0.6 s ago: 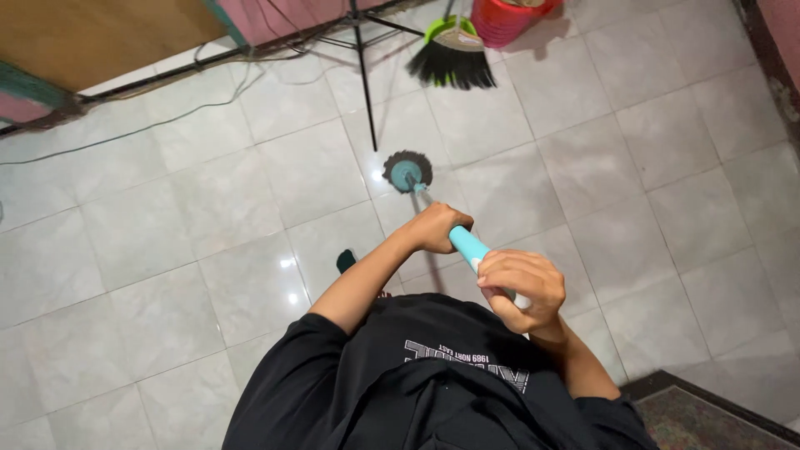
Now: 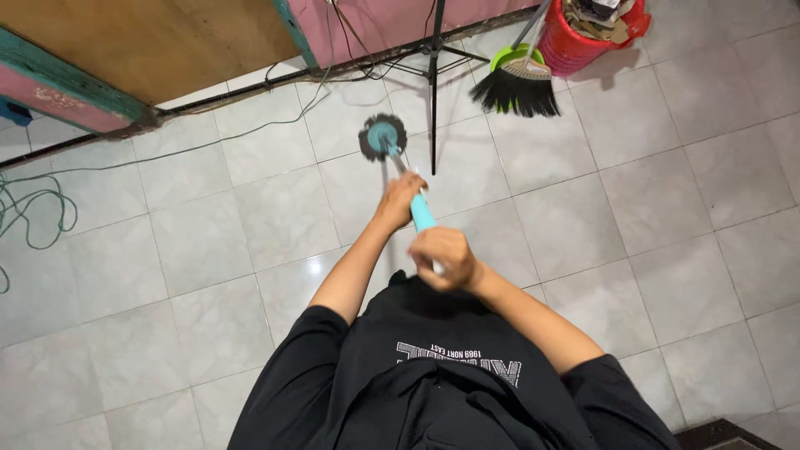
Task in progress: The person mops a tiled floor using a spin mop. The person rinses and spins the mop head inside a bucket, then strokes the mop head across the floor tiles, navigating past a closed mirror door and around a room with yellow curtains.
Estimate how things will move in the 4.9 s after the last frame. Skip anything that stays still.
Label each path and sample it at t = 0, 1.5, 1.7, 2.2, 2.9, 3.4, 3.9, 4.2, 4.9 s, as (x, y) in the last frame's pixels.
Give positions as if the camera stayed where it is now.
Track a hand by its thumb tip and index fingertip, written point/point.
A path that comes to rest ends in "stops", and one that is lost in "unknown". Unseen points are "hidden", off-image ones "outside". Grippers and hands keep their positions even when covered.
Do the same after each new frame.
turquoise spin mop: (410, 185) (389, 110) (380, 100) (380, 110) (363, 124) (372, 136) (350, 161) (353, 147) (297, 166)
left hand: (423, 202)/(423, 188) (398, 140)/(405, 131) (389, 139)/(398, 130) (380, 145)/(395, 135) (350, 184)/(362, 156) (332, 194)/(357, 169) (313, 196)/(338, 162) (314, 195)/(343, 166) (317, 186)/(325, 177)
right hand: (419, 257)/(414, 250) (390, 171)/(386, 164) (372, 171)/(368, 162) (343, 175)/(342, 167) (312, 197)/(311, 189) (319, 207)/(322, 202) (293, 231)/(296, 226) (299, 206)/(302, 200) (264, 237)/(266, 226)

